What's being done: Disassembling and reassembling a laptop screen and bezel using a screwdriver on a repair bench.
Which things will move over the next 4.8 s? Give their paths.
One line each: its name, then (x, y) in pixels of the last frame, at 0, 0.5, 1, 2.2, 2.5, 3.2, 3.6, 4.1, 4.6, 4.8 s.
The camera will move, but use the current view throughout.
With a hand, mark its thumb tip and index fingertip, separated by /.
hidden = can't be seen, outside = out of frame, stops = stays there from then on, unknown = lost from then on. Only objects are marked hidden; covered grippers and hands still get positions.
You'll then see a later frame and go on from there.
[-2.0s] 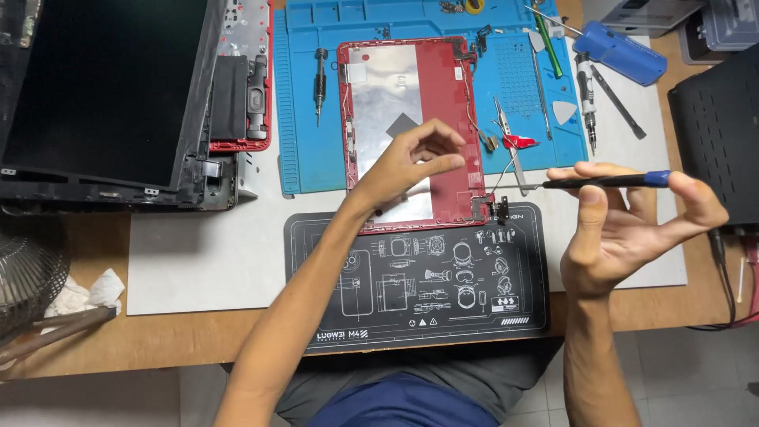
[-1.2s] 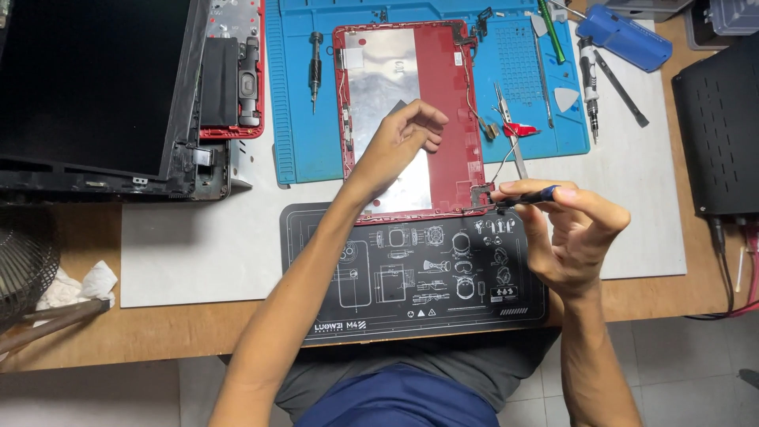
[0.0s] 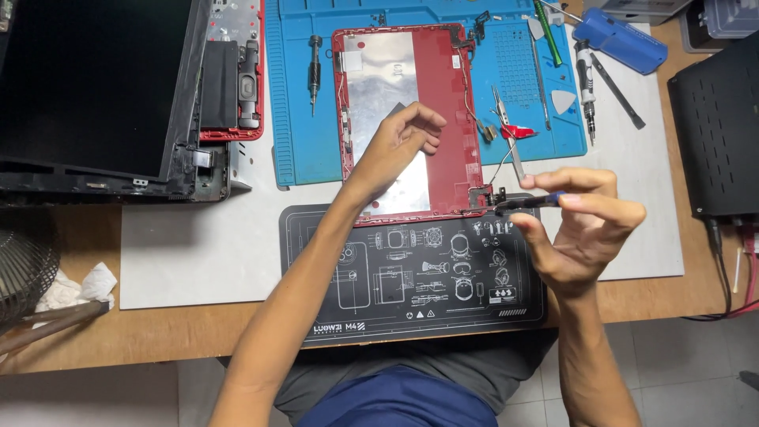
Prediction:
black precision screwdriver with blue cap: (524, 203) (523, 202) (514, 209) (528, 202) (611, 125) (539, 106) (528, 112) (513, 113) (528, 119) (528, 119)
left hand: (422, 135)/(443, 128) (423, 136)/(443, 128) (423, 136)/(443, 121) (421, 136)/(442, 129) (421, 137)/(442, 130) (420, 138)/(441, 124) (421, 137)/(440, 124) (414, 169)/(434, 163) outside (31, 71)/(2, 62)
right hand: (516, 216)/(576, 205) (518, 208)/(564, 202) (509, 212)/(551, 207) (513, 211)/(526, 196) (625, 137)/(646, 144) (554, 133)/(554, 111) (542, 135)/(543, 118) (527, 135)/(524, 121) (218, 100)/(207, 53) (175, 80)/(197, 34)

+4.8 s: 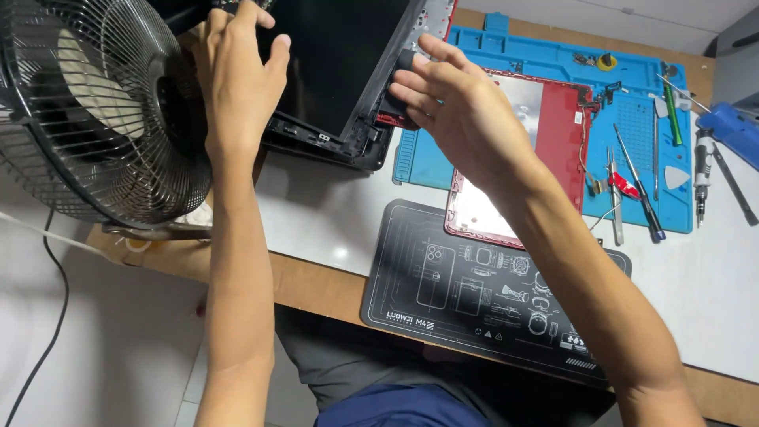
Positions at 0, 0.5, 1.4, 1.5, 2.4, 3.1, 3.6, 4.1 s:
laptop LCD panel: (323, 47) (327, 49) (332, 46) (331, 45) (360, 52) (684, 264) (544, 136) (522, 145)
left hand: (282, 38)/(269, 27) (291, 31)/(280, 21) (291, 43)/(288, 32) (293, 43)/(289, 31) (203, 54)/(226, 43) (531, 154)/(593, 202) (522, 134)/(492, 113) (500, 145)/(489, 122)
right hand: (421, 63)/(417, 39) (425, 48)/(420, 50) (389, 30)/(398, 41) (388, 30)/(402, 42) (455, 72)/(441, 48) outside/(727, 247) (676, 159)/(668, 155) (605, 177)/(606, 178)

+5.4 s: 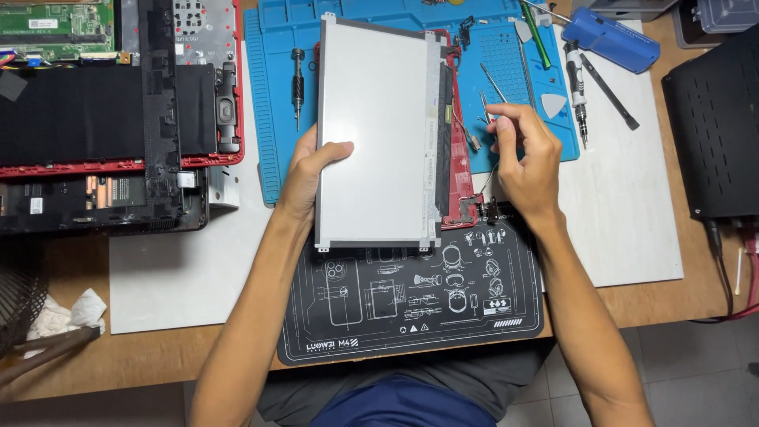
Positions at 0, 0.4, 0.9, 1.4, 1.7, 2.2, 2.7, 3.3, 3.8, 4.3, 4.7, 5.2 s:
laptop LCD panel: (382, 134) (382, 139) (408, 230) (443, 207) (501, 70) (529, 53) (561, 58) (627, 51) (660, 65) (587, 46) (596, 42) (555, 51)
red laptop lid cover: (458, 154) (458, 154) (458, 154) (458, 154) (458, 154) (458, 154) (396, 136) (389, 119) (456, 103) (438, 161) (431, 191) (417, 149)
left hand: (354, 147)/(357, 118) (350, 142)/(343, 124) (367, 189)/(375, 180) (369, 193)/(408, 197) (438, 261)/(473, 242) (463, 252)/(472, 221) (451, 223)/(444, 203) (389, 227)/(356, 238) (370, 171)/(372, 143) (337, 135)/(346, 114) (353, 121)/(368, 112) (362, 58)/(365, 51)
right hand: (505, 118)/(488, 111) (495, 125)/(484, 115) (581, 119)/(459, 154) (535, 134)/(526, 146) (566, 99)/(540, 80) (589, 94)/(557, 74) (604, 91)/(574, 70) (642, 96)/(624, 74) (646, 99)/(648, 67) (609, 100)/(596, 102) (619, 95)/(603, 105) (594, 110)/(578, 79)

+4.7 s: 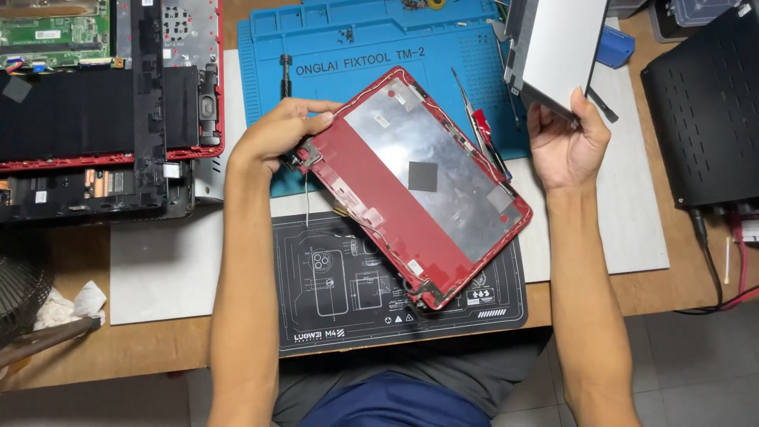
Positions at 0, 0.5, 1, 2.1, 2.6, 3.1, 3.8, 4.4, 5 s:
laptop LCD panel: (557, 36) (523, 47) (436, 186) (218, 249) (236, 258) (254, 240) (258, 245) (258, 235) (269, 208)
red laptop lid cover: (413, 186) (403, 148) stops
left hand: (333, 120)/(348, 111) (345, 62)/(347, 56) (339, 50)/(410, 111) (216, 258)/(219, 262) (226, 265)/(234, 255) (247, 246)/(253, 244) (253, 254)/(260, 258) (244, 239)/(250, 230) (251, 207)/(255, 207)
right hand: (583, 86)/(568, 96) (561, 101)/(548, 73) (540, 140)/(526, 149) (333, 157)/(336, 135) (352, 142)/(334, 139) (357, 144)/(345, 141) (382, 140)/(365, 140) (346, 152)/(344, 141) (338, 149)/(339, 138)

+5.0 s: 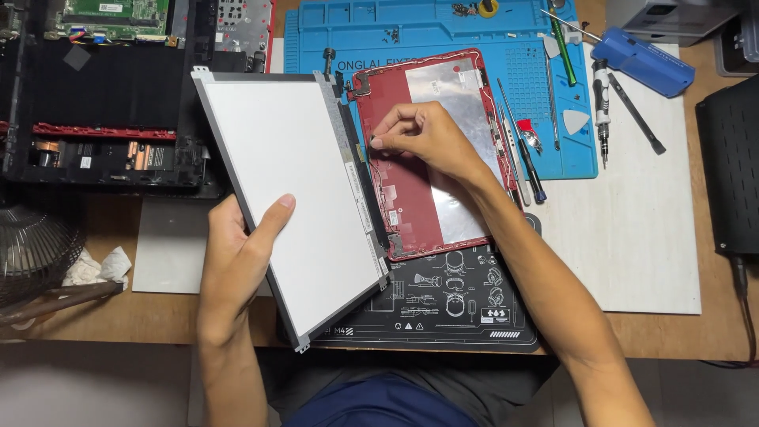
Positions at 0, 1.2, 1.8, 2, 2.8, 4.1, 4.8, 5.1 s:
laptop LCD panel: (299, 199) (309, 185) stops
left hand: (282, 196)/(286, 196) (305, 173)/(302, 195) (305, 174)/(302, 200) (306, 174)/(303, 200) (310, 175)/(310, 199) (293, 176)/(292, 196) (307, 176)/(306, 194) (308, 176)/(307, 193)

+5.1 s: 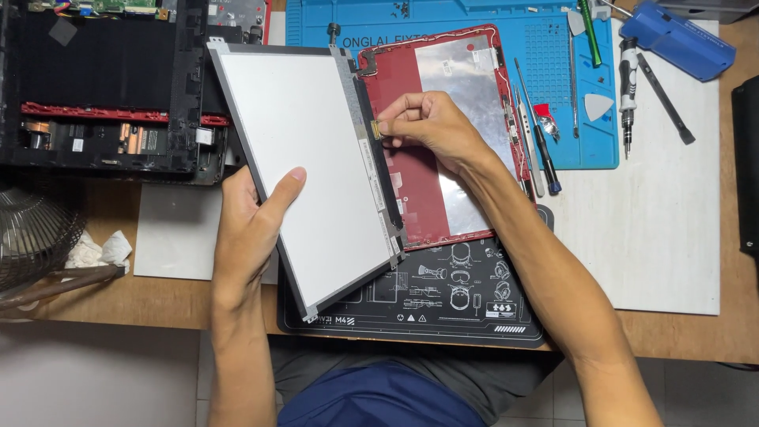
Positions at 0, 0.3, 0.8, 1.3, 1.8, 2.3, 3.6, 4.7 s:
laptop LCD panel: (311, 172) (311, 171) (313, 171) (317, 171) (313, 175) (327, 162) (442, 127) (463, 134)
left hand: (308, 164)/(307, 182) (306, 164)/(307, 183) (311, 164)/(309, 186) (315, 166)/(310, 193) (306, 161)/(307, 191) (320, 143)/(323, 172) (470, 148)/(441, 109) (374, 125)/(387, 118)
right hand: (378, 132)/(377, 120) (377, 132)/(376, 121) (376, 136)/(375, 121) (376, 138)/(374, 123) (378, 132)/(375, 118) (376, 127)/(376, 115) (488, 35)/(468, 69) (520, 113)/(529, 84)

